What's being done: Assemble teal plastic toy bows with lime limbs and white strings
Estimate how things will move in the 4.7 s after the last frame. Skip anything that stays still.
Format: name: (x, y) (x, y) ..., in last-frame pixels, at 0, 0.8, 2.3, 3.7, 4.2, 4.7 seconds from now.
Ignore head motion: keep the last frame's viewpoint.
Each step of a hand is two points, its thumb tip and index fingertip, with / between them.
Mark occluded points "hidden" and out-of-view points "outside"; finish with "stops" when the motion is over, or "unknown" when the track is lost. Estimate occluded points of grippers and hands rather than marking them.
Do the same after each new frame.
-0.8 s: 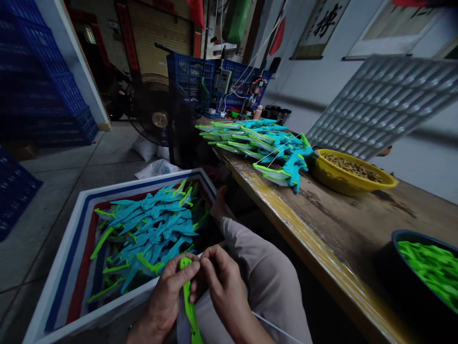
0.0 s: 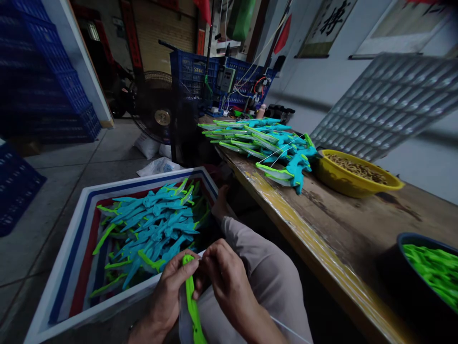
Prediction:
white string: (288, 329) (292, 332) hidden (266, 310) (269, 313) (265, 311)
right hand: (209, 255)/(206, 267) (210, 257)/(207, 271) (197, 264)/(200, 278) (206, 257)/(202, 271) stops

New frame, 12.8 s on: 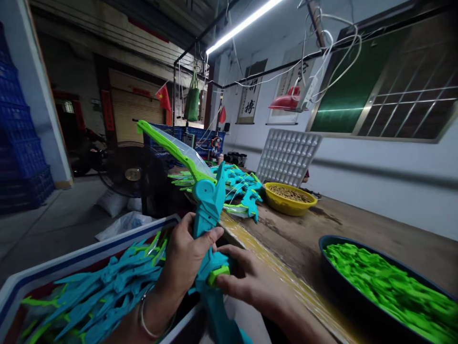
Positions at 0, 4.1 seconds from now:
teal toy bow with lime limbs: (211, 263) outside
small lime plastic insert: (218, 275) (213, 333)
left hand: (221, 225)/(208, 232) outside/(234, 321)
right hand: (216, 281)/(210, 256) outside/(218, 328)

